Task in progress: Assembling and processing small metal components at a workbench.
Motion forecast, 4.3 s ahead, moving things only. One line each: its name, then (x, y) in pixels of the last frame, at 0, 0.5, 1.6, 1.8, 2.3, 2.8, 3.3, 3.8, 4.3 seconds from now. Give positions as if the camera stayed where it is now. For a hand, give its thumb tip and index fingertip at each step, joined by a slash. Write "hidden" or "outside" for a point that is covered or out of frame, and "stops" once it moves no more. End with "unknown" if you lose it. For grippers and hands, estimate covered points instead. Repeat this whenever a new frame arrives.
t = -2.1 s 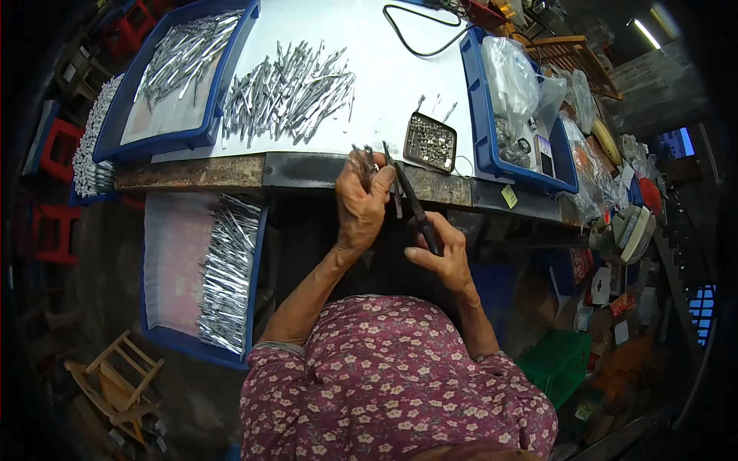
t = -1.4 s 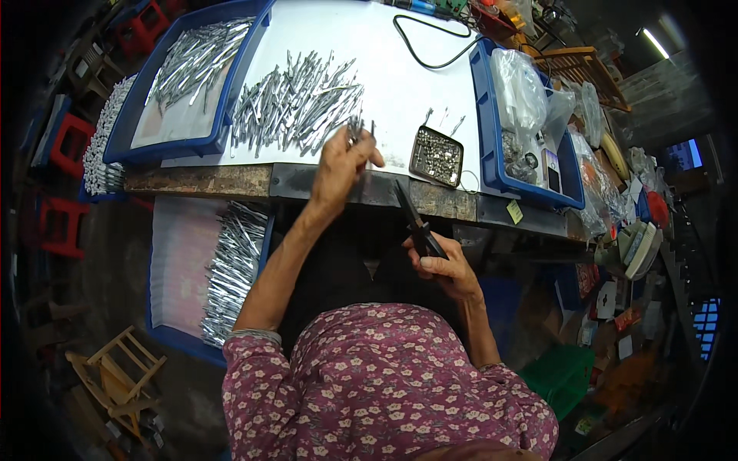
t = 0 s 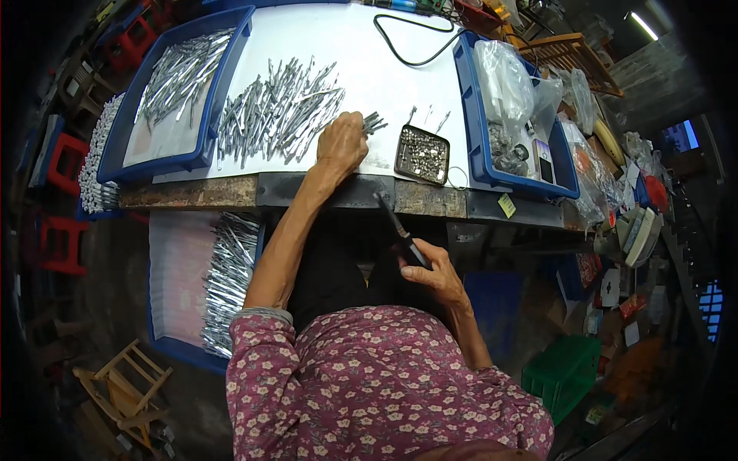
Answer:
black long-nose pliers: (404, 236) (432, 195) (443, 180) (429, 195) (417, 210) (417, 217) (410, 225) (413, 252) (376, 265)
bunch of thin metal strips: (369, 123) (355, 165) (360, 179) (354, 183) (356, 193) (359, 203) (359, 193) (386, 225) (235, 266)
left hand: (359, 135)/(353, 133) (377, 175)/(378, 169) (382, 184)/(383, 180) (373, 176)/(380, 169) (365, 175)/(371, 170) (368, 185)/(372, 179) (381, 189)/(375, 190) (376, 220)/(378, 203) (231, 252)/(236, 248)
right hand: (404, 271)/(400, 256) (415, 226)/(429, 196) (431, 209)/(442, 179) (422, 221)/(435, 192) (420, 228)/(432, 201) (424, 234)/(432, 208) (408, 266)/(409, 244) (423, 286)/(404, 265) (386, 297)/(381, 281)

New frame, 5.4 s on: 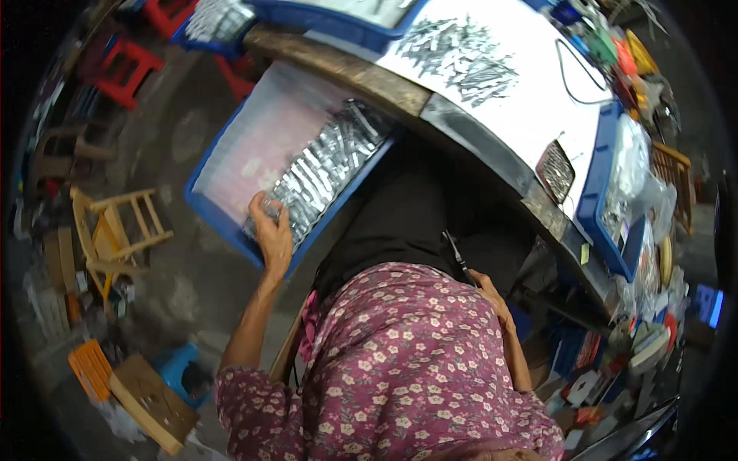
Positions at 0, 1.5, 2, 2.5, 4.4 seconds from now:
black long-nose pliers: (460, 260) (458, 254) (478, 247) (533, 219) (540, 209)
bunch of thin metal strips: hidden hidden (522, 113) (532, 132) (527, 177)
left hand: (283, 211)/(262, 194) (491, 110)/(487, 106) (512, 112)/(507, 110) (531, 140)/(530, 134) (529, 155)/(533, 157)
right hand: (462, 293)/(466, 274) (451, 276)/(457, 255) (474, 276)/(472, 254) (515, 251)/(521, 231) (530, 227)/(554, 211)

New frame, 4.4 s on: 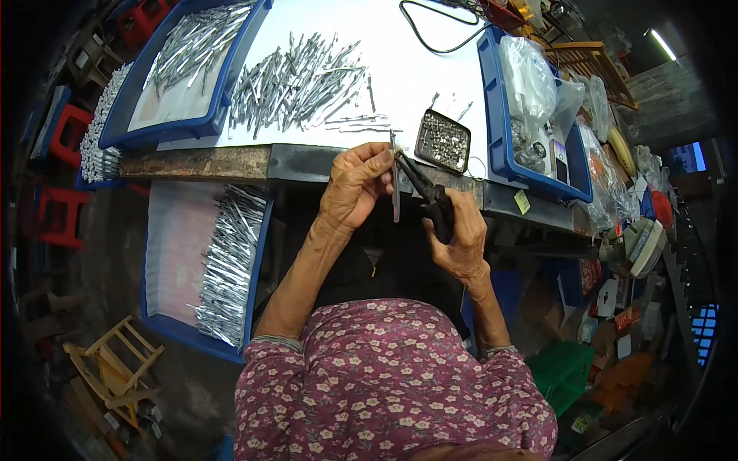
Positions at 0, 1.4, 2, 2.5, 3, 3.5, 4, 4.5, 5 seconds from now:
black long-nose pliers: (431, 196) (429, 225) (418, 227) (449, 190) (440, 167) (468, 169) (431, 205) (426, 217) (429, 231)
bunch of thin metal strips: (394, 176) (377, 132) (371, 112) (378, 145) (387, 157) (372, 152) (382, 181) (380, 178) (404, 192)
left hand: (385, 153)/(393, 151) (382, 138)/(384, 134) (364, 112)/(359, 108) (395, 151)/(396, 150) (404, 166)/(403, 165) (394, 159)/(395, 155) (384, 160)/(389, 158) (394, 169)/(394, 167) (394, 184)/(402, 174)
right hand: (432, 218)/(446, 191) (430, 261)/(418, 243) (416, 262)/(410, 246) (430, 222)/(443, 197) (437, 194)/(450, 162) (445, 201)/(468, 170) (433, 223)/(448, 198) (417, 241)/(430, 212) (437, 268)/(414, 248)

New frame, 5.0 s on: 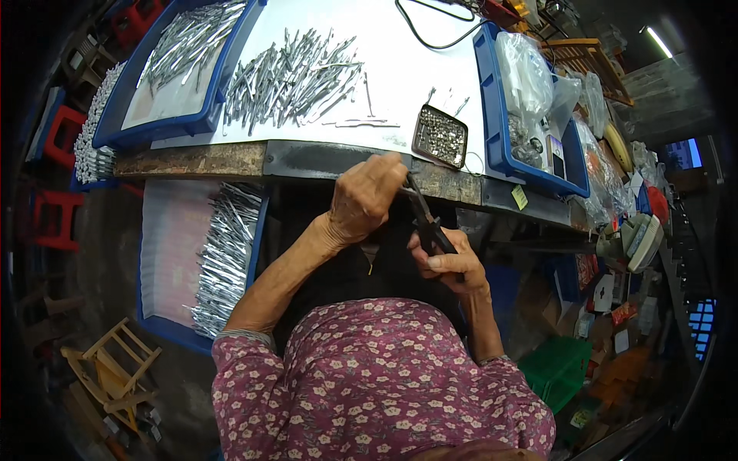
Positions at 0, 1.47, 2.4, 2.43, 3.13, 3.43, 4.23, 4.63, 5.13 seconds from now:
black long-nose pliers: (428, 226) (403, 229) (433, 166) (431, 166) (434, 175) (423, 192) (423, 214) (417, 216) (398, 231)
bunch of thin metal strips: (402, 187) (364, 103) (376, 150) (376, 150) (364, 146) (364, 170) (390, 176) (379, 135) (382, 113)
left hand: (392, 179)/(401, 168) (359, 118)/(358, 107) (396, 164)/(397, 156) (397, 164)/(397, 157) (390, 156)/(392, 150) (375, 147)/(383, 143) (393, 169)/(396, 158) (377, 136)/(380, 132) (380, 129)/(371, 114)
right hand: (436, 263)/(413, 244) (402, 263)/(395, 248) (423, 196)/(439, 165) (422, 196)/(438, 164) (428, 203)/(445, 173) (422, 216)/(438, 187) (420, 259)/(416, 235) (422, 252)/(405, 233) (398, 265)/(393, 250)

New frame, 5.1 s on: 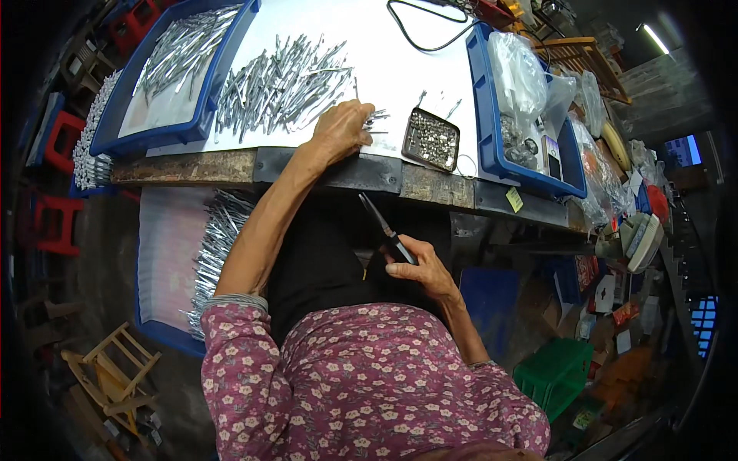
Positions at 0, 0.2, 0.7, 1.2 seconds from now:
black long-nose pliers: (390, 236) (387, 237) (401, 231) (429, 173)
bunch of thin metal strips: (374, 118) (376, 117) (375, 115) (359, 155)
left hand: (372, 134)/(363, 119) (370, 134)/(362, 124) (362, 126)/(362, 122) (381, 161)/(380, 158)
right hand: (389, 270)/(386, 255) (386, 270)/(384, 257) (393, 265)/(395, 248) (417, 200)/(435, 171)

